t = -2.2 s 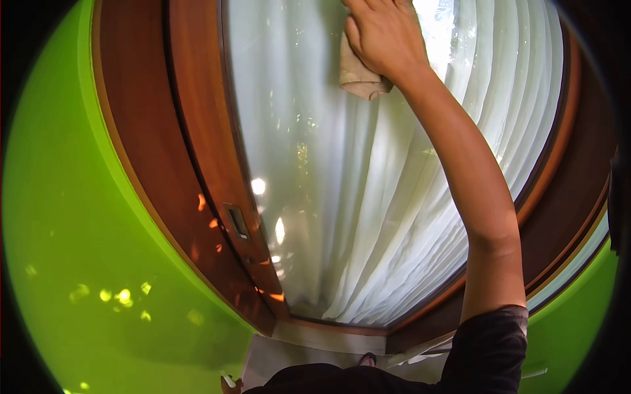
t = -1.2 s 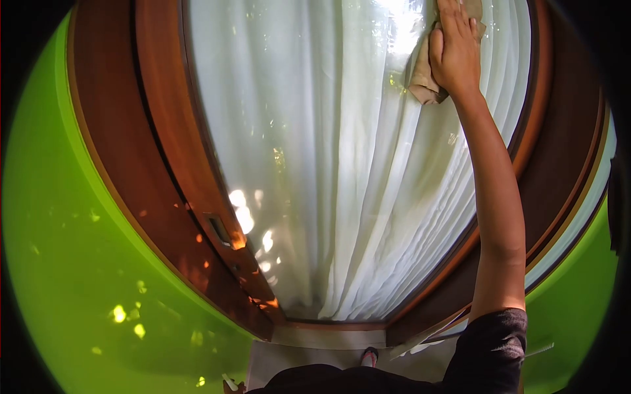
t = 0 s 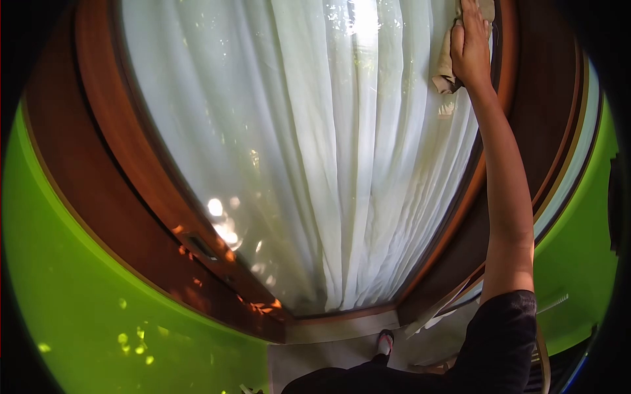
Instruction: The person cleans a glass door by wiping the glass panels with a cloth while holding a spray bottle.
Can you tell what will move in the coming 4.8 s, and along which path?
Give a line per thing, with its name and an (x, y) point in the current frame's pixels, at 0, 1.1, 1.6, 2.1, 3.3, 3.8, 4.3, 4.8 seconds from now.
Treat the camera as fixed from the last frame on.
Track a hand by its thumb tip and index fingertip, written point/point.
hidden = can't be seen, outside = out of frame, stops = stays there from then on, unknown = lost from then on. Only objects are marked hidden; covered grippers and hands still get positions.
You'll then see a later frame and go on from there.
beige cleaning cloth: (456, 47) (464, 57) (469, 67) (473, 83) (449, 82) (395, 35) (312, 29) (177, 81)
spray bottle with white nozzle: hidden outside (257, 387) (259, 380) (261, 377) (258, 382) (256, 390) (254, 393)
right hand: (465, 25)/outside (469, 47)/(467, 15) (476, 62)/(473, 29) (479, 76)/(479, 45) (445, 60)/(468, 32) (380, 9)/outside outside (148, 56)/(137, 3)

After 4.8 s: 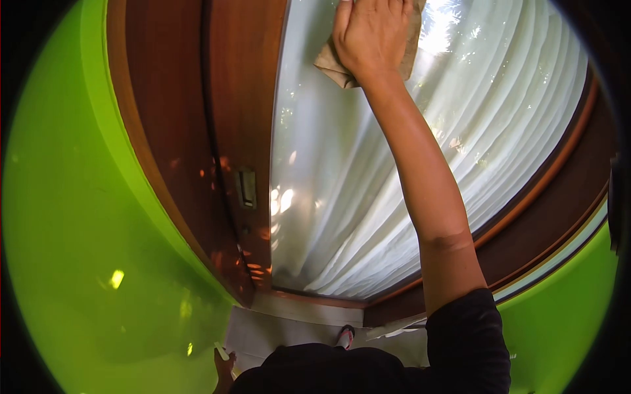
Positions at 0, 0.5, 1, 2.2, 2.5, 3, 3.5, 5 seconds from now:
beige cleaning cloth: (369, 35) (312, 53) (305, 63) (290, 102) (289, 106) (333, 95) (411, 102) (485, 163)
spray bottle with white nozzle: (224, 355) (219, 359) (219, 362) (223, 375) (223, 380) (224, 387) (219, 377) (222, 361)
left hand: (232, 352)/(223, 348) (228, 356)/(219, 353) (228, 359)/(219, 356) (231, 370)/(222, 368) (232, 376)/(223, 373) (233, 383)/(223, 381) (228, 374)/(219, 371) (233, 358)/(224, 354)
right hand: outside (254, 22)/outside (241, 49)/(281, 1) (244, 122)/(255, 82) (274, 119)/(260, 88) (328, 103)/(312, 65) (399, 106)/(403, 67) (478, 162)/(496, 138)

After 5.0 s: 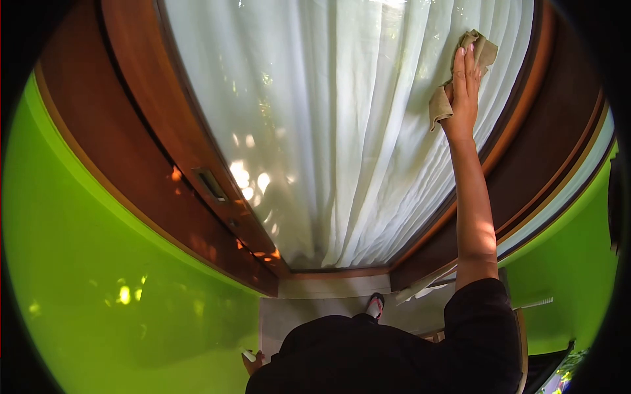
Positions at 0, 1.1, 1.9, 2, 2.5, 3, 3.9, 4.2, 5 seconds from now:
beige cleaning cloth: (457, 81) (486, 116) (471, 146) (464, 147) (446, 127) (410, 98) (341, 81) (323, 78) (260, 77)
spray bottle with white nozzle: (249, 357) (250, 346) (252, 339) (252, 337) (251, 337) (250, 347) (250, 351) (249, 352) (251, 359)
left hand: (260, 351)/(250, 350) (262, 343)/(253, 340) (264, 339)/(255, 335) (263, 337)/(255, 333) (261, 336)/(252, 332) (260, 346)/(252, 343) (260, 348)/(251, 345) (259, 349)/(250, 346) (260, 355)/(251, 353)
right hand: (449, 83)/(459, 46) (481, 118)/(497, 91) (464, 144)/(489, 134) (465, 140)/(491, 135) (460, 120)/(487, 118) (408, 92)/(447, 69) (323, 95)/(337, 47) (302, 99)/(309, 48) (246, 112)/(229, 62)

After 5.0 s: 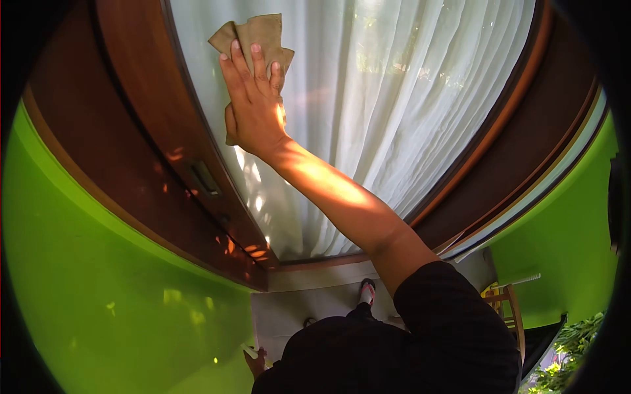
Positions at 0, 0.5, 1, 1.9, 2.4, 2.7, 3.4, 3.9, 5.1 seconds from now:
beige cleaning cloth: (252, 71) (241, 75) (223, 104) (337, 71) (429, 88) (440, 96) (452, 109) (453, 112) (406, 78)
spray bottle with white nozzle: (252, 353) (259, 364) (261, 369) (258, 369) (249, 358) (248, 355) (250, 345) (251, 341) (253, 334)
left hand: (261, 348)/(252, 347) (266, 358)/(257, 357) (269, 364)/(259, 363) (266, 362)/(257, 362) (259, 353)/(249, 352) (258, 350)/(248, 349) (259, 342)/(250, 340) (260, 338)/(251, 336) (263, 332)/(254, 329)
right hand: (239, 103)/(225, 58) (222, 114)/(202, 70) (214, 141)/(195, 104) (335, 92)/(316, 60) (427, 95)/(429, 64) (434, 102)/(441, 72) (442, 115)/(455, 88) (450, 118)/(459, 94) (405, 75)/(426, 50)

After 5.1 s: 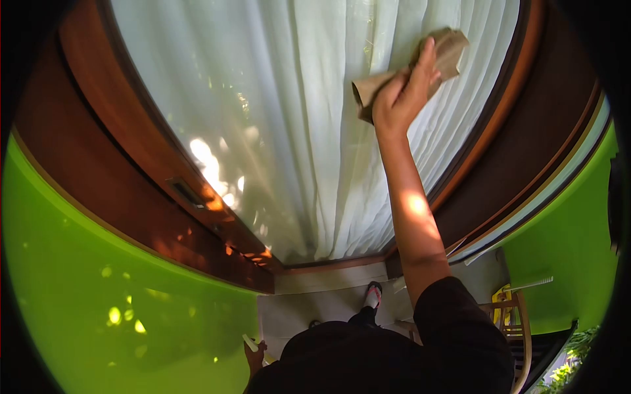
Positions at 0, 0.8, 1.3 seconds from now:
beige cleaning cloth: (406, 77) (191, 54) (158, 90)
spray bottle with white nozzle: (251, 344) (250, 360) (251, 365)
left hand: (262, 342)/(253, 339) (258, 355)/(250, 354) (259, 359)/(251, 358)
right hand: (405, 73)/(431, 40) (168, 67)/(138, 27) (150, 117)/(119, 93)

